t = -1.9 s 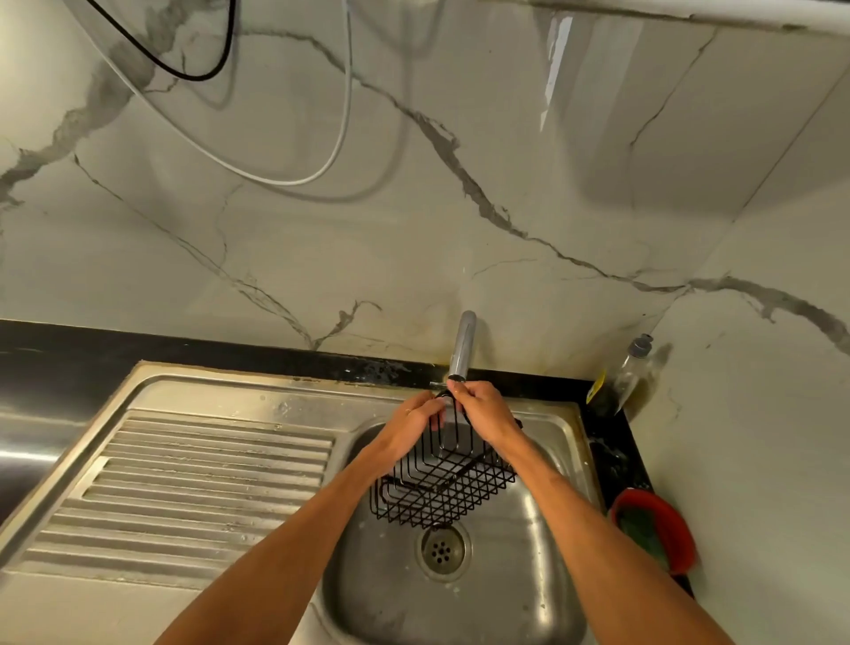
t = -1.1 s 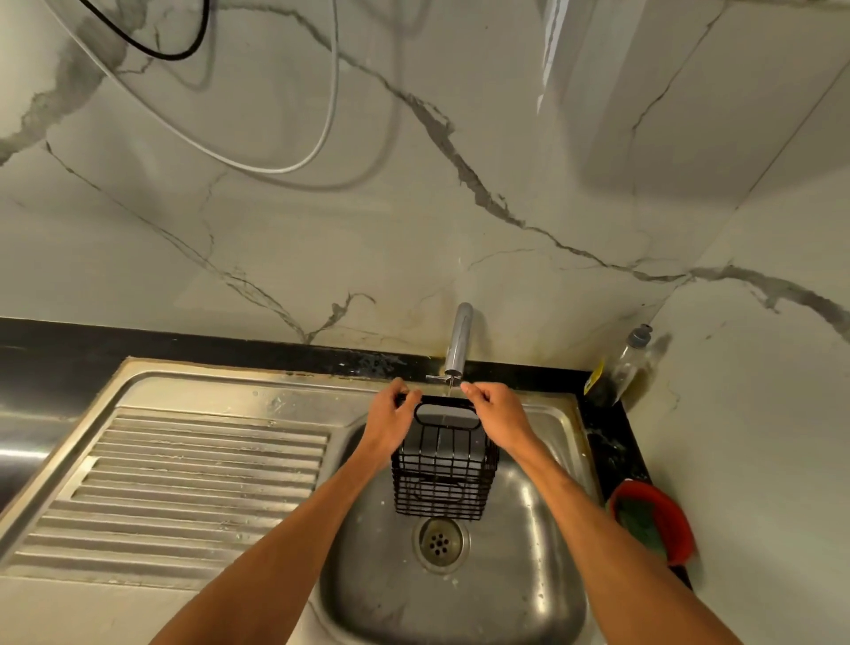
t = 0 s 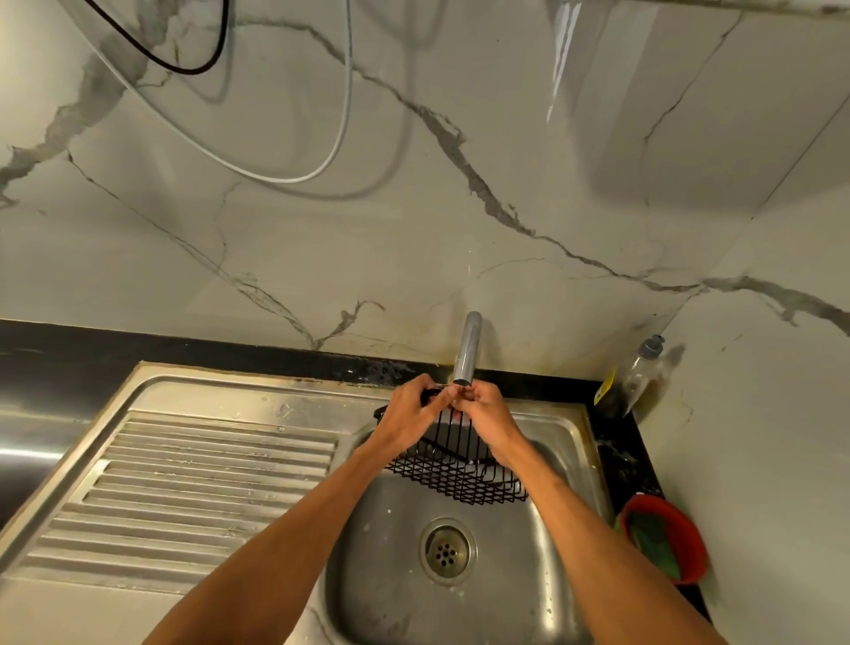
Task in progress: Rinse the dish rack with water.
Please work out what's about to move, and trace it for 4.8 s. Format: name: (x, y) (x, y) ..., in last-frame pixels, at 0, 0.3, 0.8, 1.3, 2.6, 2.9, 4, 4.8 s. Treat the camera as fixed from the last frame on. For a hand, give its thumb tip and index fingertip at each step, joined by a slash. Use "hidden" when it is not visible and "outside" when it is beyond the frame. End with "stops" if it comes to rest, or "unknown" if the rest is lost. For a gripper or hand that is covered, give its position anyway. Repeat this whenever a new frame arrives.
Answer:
black wire dish rack: (452, 452) (462, 460) (450, 453) (431, 453) (433, 461) (448, 463) (461, 487) (450, 486)
left hand: (454, 388)/(438, 404) (435, 394)/(426, 406) (406, 391)/(404, 392) (449, 404)/(440, 416) (434, 391)/(431, 410) (424, 392)/(420, 407) (469, 425)/(443, 382) (431, 417)/(418, 397)
right hand: (448, 395)/(442, 398) (452, 403)/(451, 422) (463, 404)/(468, 421) (493, 387)/(498, 410) (450, 411)/(454, 379) (492, 401)/(496, 387) (462, 404)/(475, 375) (439, 456)/(442, 411)

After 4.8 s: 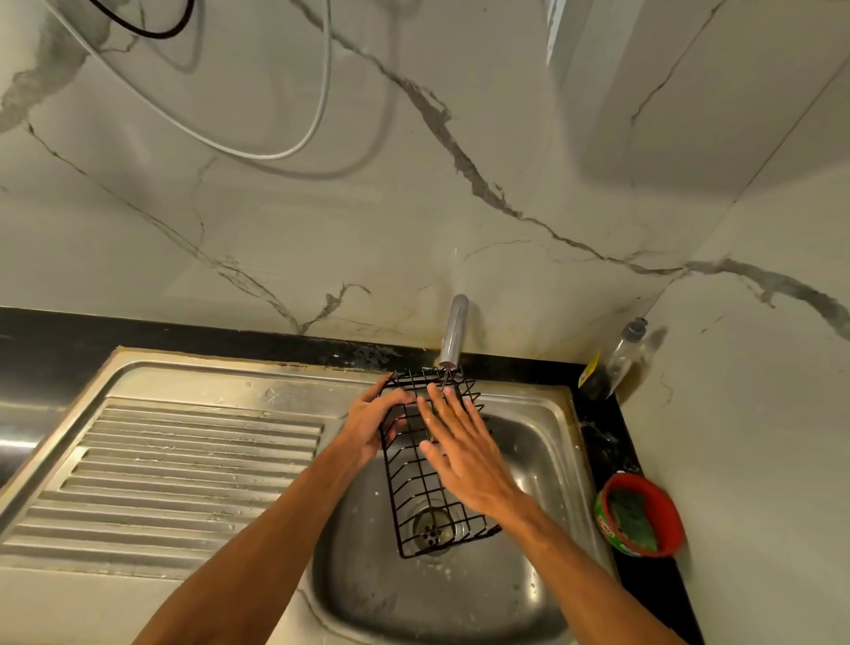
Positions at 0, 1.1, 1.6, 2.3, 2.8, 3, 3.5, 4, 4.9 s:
black wire dish rack: (436, 468) (422, 470) (446, 454) (467, 452) (475, 450) (463, 443) (436, 414) (420, 411) (394, 357)
left hand: (417, 401)/(404, 380) (431, 538)/(440, 476) (396, 429)/(353, 430) (418, 445)/(397, 396) (424, 424)/(408, 387) (415, 423)/(399, 386) (397, 398)/(366, 352) (383, 401)/(351, 358) (350, 382)/(306, 362)
right hand: (425, 439)/(428, 394) (463, 434)/(462, 449) (512, 461)/(495, 432) (418, 440)/(432, 398) (421, 430)/(426, 395) (441, 421)/(440, 392) (419, 422)/(432, 376) (423, 460)/(420, 423) (429, 430)/(433, 420)

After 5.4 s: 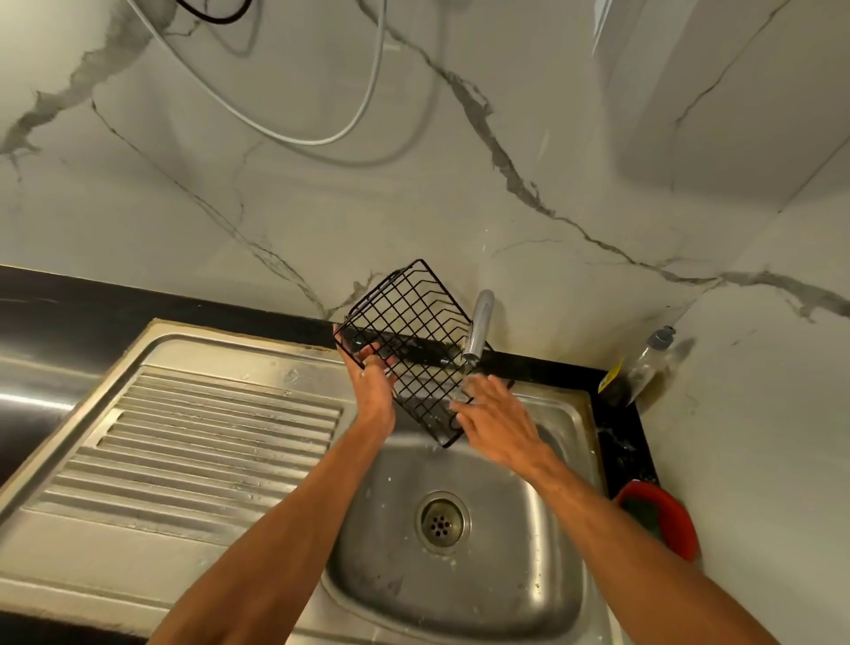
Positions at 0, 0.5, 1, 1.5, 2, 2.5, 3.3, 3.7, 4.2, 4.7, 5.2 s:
black wire dish rack: (417, 350) (407, 365) (435, 391) (464, 402) (469, 386) (462, 398) (495, 431) (474, 436) (467, 398) (462, 391) (468, 390)
left hand: (377, 367)/(339, 337) (378, 401)/(382, 384) (381, 401)/(373, 371) (397, 393)/(400, 372) (407, 396)/(403, 368) (396, 416)/(402, 392) (452, 399)/(423, 377) (432, 415)/(438, 384) (422, 383)/(425, 351) (418, 366)/(418, 341) (421, 376)/(417, 350)
right hand: (457, 418)/(454, 401) (465, 416)/(495, 397) (505, 404)/(506, 378) (439, 429)/(465, 410) (452, 419)/(455, 410) (484, 411)/(494, 398) (438, 436)/(446, 415) (413, 450)/(411, 435) (455, 420)/(467, 388) (438, 453)/(437, 466) (426, 464)/(431, 486)

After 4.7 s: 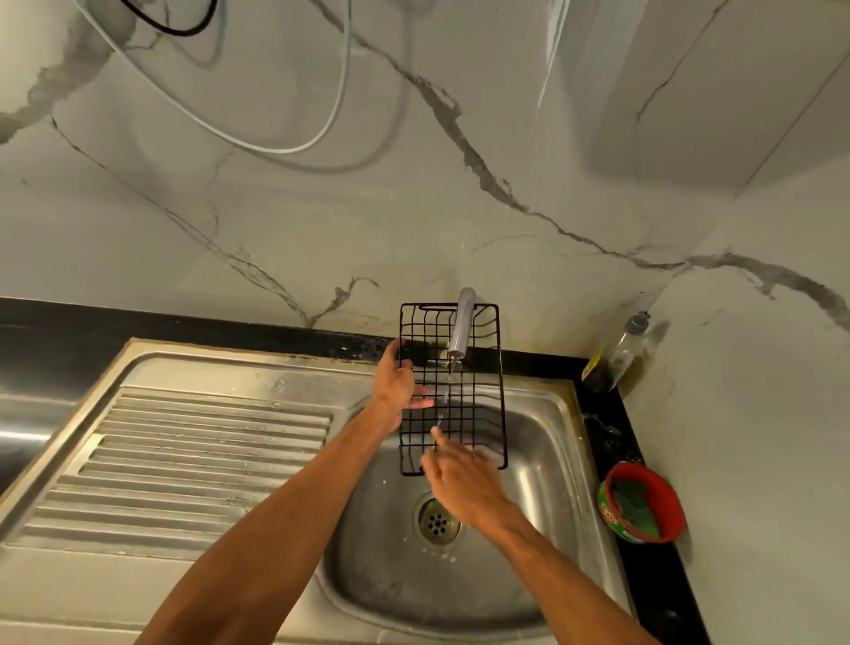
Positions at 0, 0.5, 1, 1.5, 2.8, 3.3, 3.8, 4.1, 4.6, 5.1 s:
black wire dish rack: (452, 388) (457, 387) (445, 393) (433, 408) (483, 411) (491, 398) (449, 380) (427, 375) (423, 397) (475, 431)
left hand: (406, 367)/(404, 342) (410, 376)/(404, 351) (406, 395)/(395, 372) (406, 415)/(399, 432) (421, 406)/(420, 385) (420, 387)/(426, 376) (377, 365)/(374, 342) (352, 363)/(350, 337) (350, 383)/(352, 358) (407, 402)/(416, 393)
right hand: (431, 451)/(431, 464) (420, 463)/(426, 484) (485, 436)/(511, 407) (500, 434)/(498, 422) (439, 409)/(466, 383) (434, 432)/(428, 425) (453, 415)/(457, 418) (444, 404)/(445, 398) (469, 410)/(464, 393) (550, 435)/(566, 387)

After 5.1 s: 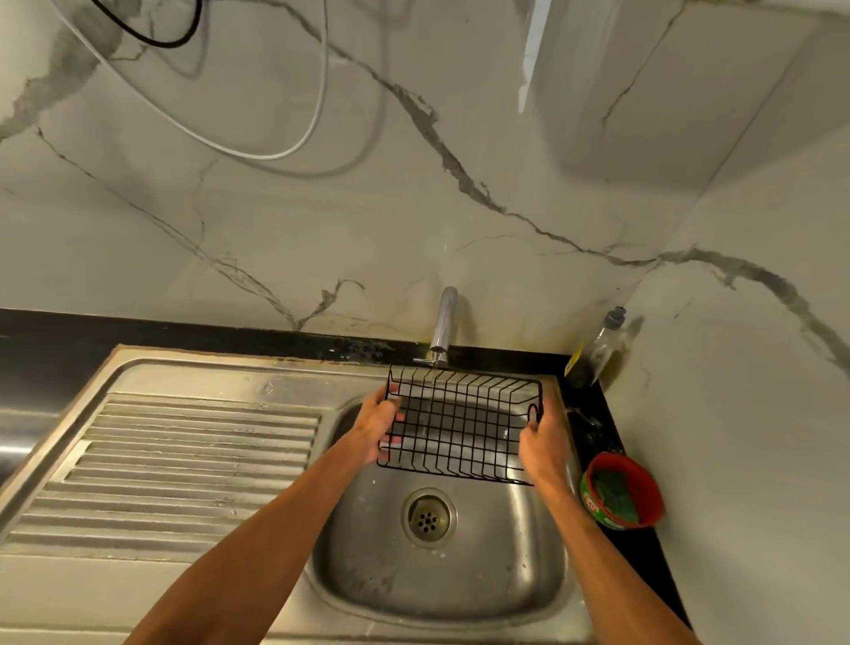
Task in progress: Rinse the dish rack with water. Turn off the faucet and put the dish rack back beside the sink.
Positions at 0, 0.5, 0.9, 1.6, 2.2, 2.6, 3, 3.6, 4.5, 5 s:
black wire dish rack: (461, 426) (435, 436) (408, 437) (433, 490) (413, 475) (408, 468) (408, 465) (416, 453) (319, 461) (161, 464)
left hand: (395, 400)/(403, 390) (379, 396)/(380, 372) (413, 475)/(411, 406) (417, 462)/(369, 440) (395, 468)/(376, 463) (392, 459)/(378, 453) (392, 459)/(368, 445) (401, 453)/(377, 436) (293, 457)/(269, 415) (117, 455)/(135, 439)
right hand: (533, 427)/(547, 381) (531, 406)/(521, 412) (449, 417)/(458, 448) (448, 470)/(469, 473) (446, 394)/(458, 374) (423, 365)/(432, 343) (424, 354)/(434, 346) (449, 375)/(452, 367) (347, 434)/(384, 403) (178, 433)/(241, 407)

